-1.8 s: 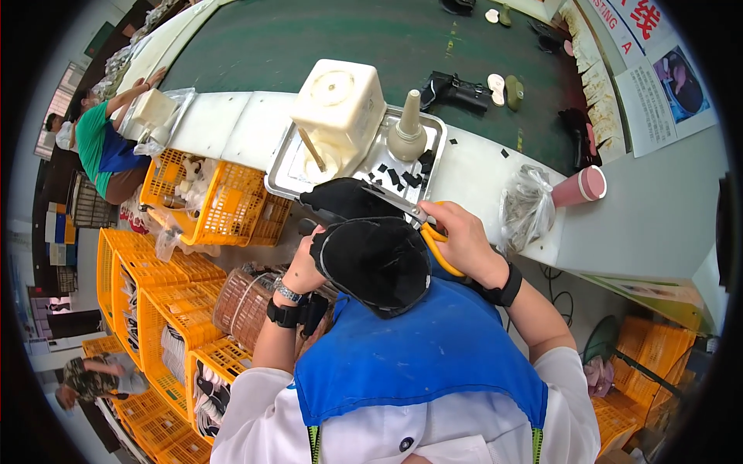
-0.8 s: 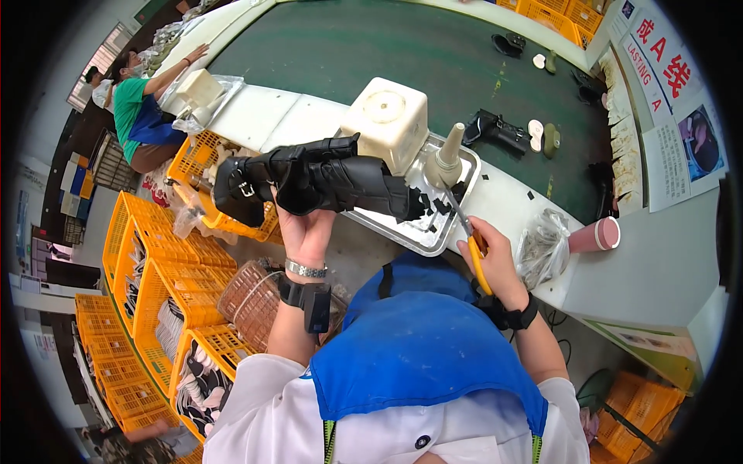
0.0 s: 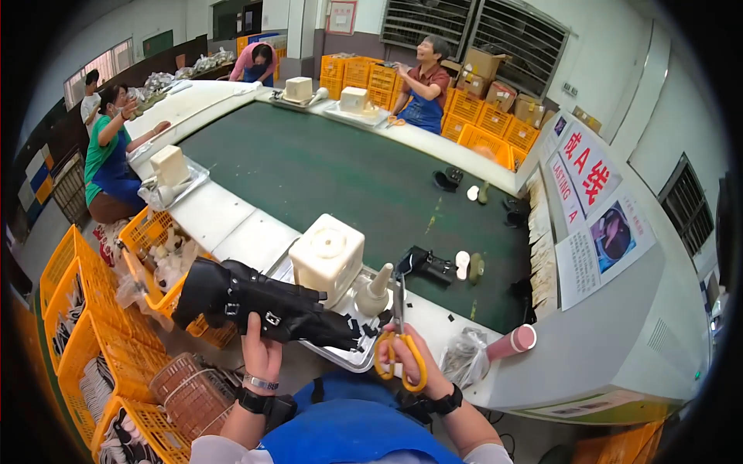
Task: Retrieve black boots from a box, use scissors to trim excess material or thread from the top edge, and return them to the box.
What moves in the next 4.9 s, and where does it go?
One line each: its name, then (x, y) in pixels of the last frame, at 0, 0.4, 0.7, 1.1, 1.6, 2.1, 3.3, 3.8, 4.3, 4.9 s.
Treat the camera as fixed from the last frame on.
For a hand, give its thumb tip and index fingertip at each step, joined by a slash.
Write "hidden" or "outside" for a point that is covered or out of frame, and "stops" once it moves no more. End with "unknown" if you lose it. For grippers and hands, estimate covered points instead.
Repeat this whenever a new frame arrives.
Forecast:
yellow-handled scissors: (399, 331) (406, 287) (396, 294) (397, 287) (373, 329) (398, 338) (395, 344) (396, 345) (397, 351) (402, 349)
pair of black buckled boots: (265, 306) (354, 325) (357, 338) (343, 310) (321, 329) (317, 344) (325, 358) (328, 361) stops
left hand: (249, 313)/(261, 298) (346, 327)/(360, 327) (349, 344)/(363, 355) (323, 319)/(317, 290) (327, 349)/(338, 320) (318, 351)/(325, 329) (321, 366)/(332, 346) (322, 370)/(334, 348) stops
right hand: (390, 341)/(385, 329) (417, 273)/(372, 284) (367, 315)/(358, 295) (359, 303)/(380, 276) (335, 343)/(359, 312) (390, 353)/(395, 325) (392, 356)/(396, 335) (393, 356)/(398, 333) stops

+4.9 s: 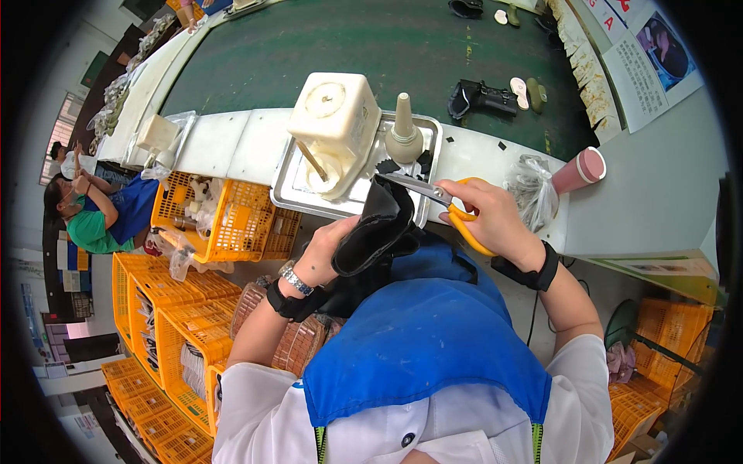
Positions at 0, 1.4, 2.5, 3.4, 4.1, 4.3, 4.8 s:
yellow-handled scissors: (447, 202) (492, 191) hidden hidden hidden hidden hidden
pair of black buckled boots: (371, 238) (293, 240) (591, 462) hidden outside outside outside
left hand: (368, 254)/(371, 218) (295, 254)/(298, 236) (624, 434)/(632, 431) outside outside outside outside
right hand: (446, 218)/(440, 186) (469, 226)/(471, 212) outside unknown

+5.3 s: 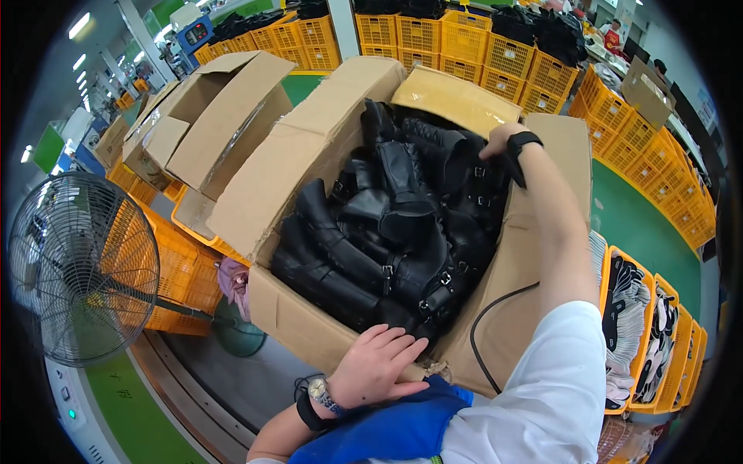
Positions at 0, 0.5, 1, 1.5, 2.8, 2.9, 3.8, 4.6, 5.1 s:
black quilted boot: hidden hidden hidden hidden hidden hidden (482, 94) hidden outside
black buckled boot: hidden hidden hidden hidden hidden hidden hidden (547, 425) outside
left hand: (425, 382)/(423, 343) (423, 384)/(422, 345) (424, 379)/(422, 339) (425, 379)/(421, 341) (437, 373)/(434, 334) (439, 370)/(435, 331) (437, 360)/(423, 340) outside/(421, 449) outside
right hand: (482, 155)/(496, 147) (503, 102)/(513, 83) (482, 127)/(483, 126) (468, 138)/(457, 123) (481, 141)/(492, 146) (483, 141)/(493, 146) (488, 118)/(483, 113) (574, 463)/(610, 431) outside

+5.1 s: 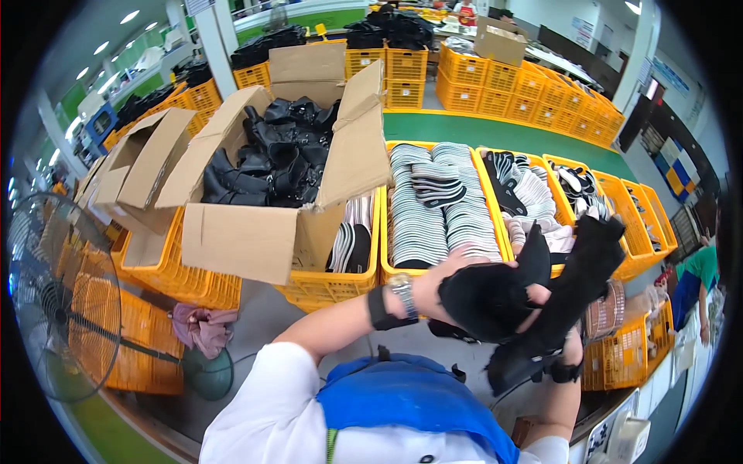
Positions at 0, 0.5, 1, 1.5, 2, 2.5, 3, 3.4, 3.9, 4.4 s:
yellow-handled scissors: hidden outside outside outside outside outside outside outside outside (584, 442)
black quilted boot: (560, 304) (647, 321) (624, 370) (637, 377) (629, 400) (635, 398) (632, 392) (618, 398) (611, 398) (610, 398)
black buckled boot: (488, 296) (575, 300) (628, 336) (634, 354) (640, 371) (649, 381) (640, 388) (633, 394) (625, 400) (624, 399)
left hand: (485, 322)/(512, 272) (578, 307)/(576, 288) (622, 352)/(625, 341) (624, 357)/(628, 350) (625, 378)/(631, 380) (636, 396)/(632, 396) (643, 379)/(633, 391) (629, 391)/(618, 399) (620, 393)/(613, 397) (618, 392)/(613, 397)
right hand: (526, 349)/(525, 301) (618, 338)/(621, 329) (638, 375)/(650, 361) (643, 402)/(657, 394) (635, 422)/(648, 416) (637, 418)/(650, 411) outside outside (588, 455)/outside (593, 434)/(584, 437)

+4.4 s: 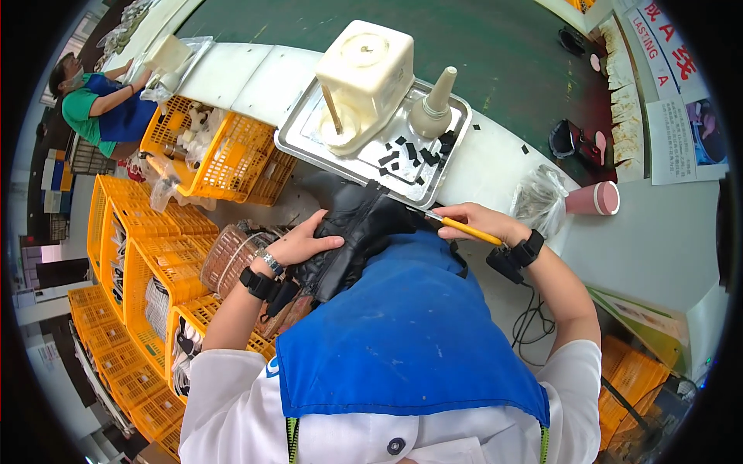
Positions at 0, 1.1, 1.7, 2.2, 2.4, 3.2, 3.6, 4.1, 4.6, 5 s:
yellow-handled scissors: (447, 222) (443, 210) (444, 207) (465, 184) (466, 185) (443, 214) (442, 210) (447, 218) stops
black quilted boot: (354, 235) (364, 233) (364, 230) (347, 228) (347, 224) (388, 243) (392, 250) (395, 254) (396, 255) (398, 248)
black buckled boot: (325, 195) (342, 190) (342, 187) (326, 176) (308, 174) (374, 200) (388, 207) (396, 209) (399, 208) (401, 201)
left hand: (342, 242)/(338, 217) (354, 238)/(347, 211) (357, 237)/(350, 212) (337, 244)/(334, 211) (323, 251)/(320, 216) (351, 252)/(367, 230) (357, 251)/(376, 236) (363, 254)/(378, 239) (366, 255)/(383, 237) (363, 249)/(384, 231)
right hand: (438, 234)/(431, 215) (435, 225)/(425, 209) (434, 220)/(426, 209) (456, 201)/(454, 184) (457, 203)/(456, 181) (447, 228)/(448, 201) (443, 225)/(446, 198) (448, 230)/(450, 204) (453, 231)/(457, 208) (444, 233)/(451, 206)

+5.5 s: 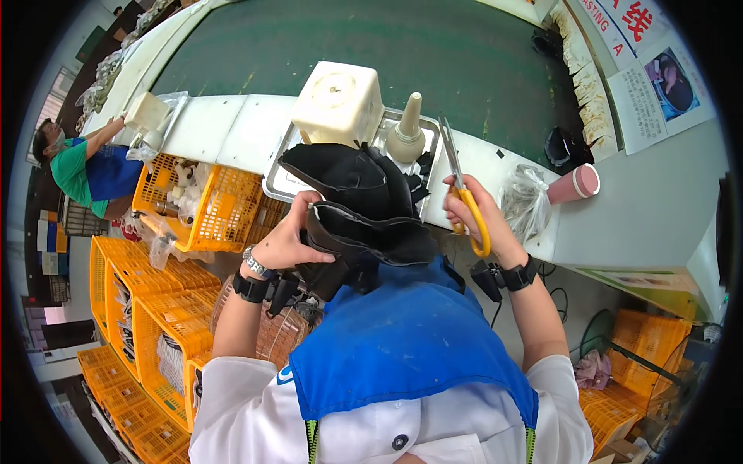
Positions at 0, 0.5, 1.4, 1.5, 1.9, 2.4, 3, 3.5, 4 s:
yellow-handled scissors: (460, 189) (445, 213) (444, 230) (447, 228) (443, 225) (442, 224) (458, 209) (465, 232) (482, 248)
black quilted boot: (366, 241) (394, 263) (314, 244) (315, 243) (313, 244) (315, 242) (309, 231) (350, 245) (374, 245)
black buckled boot: (346, 180) (362, 189) (375, 188) (376, 187) (375, 187) (376, 185) (279, 156) (375, 176) (413, 185)
left hand: (330, 260)/(323, 204) (356, 272)/(364, 237) (328, 231)/(360, 240) (328, 233)/(360, 241) (329, 234)/(360, 242) (326, 233)/(365, 237) (299, 226)/(330, 228) (361, 248)/(391, 264) (388, 249)/(420, 268)
right hand: (445, 202)/(445, 185) (420, 224)/(418, 201) (439, 244)/(436, 220) (442, 242)/(438, 219) (438, 241)/(434, 216) (428, 241)/(428, 223) (445, 220)/(445, 197) (464, 249)/(450, 221) (476, 267)/(468, 241)

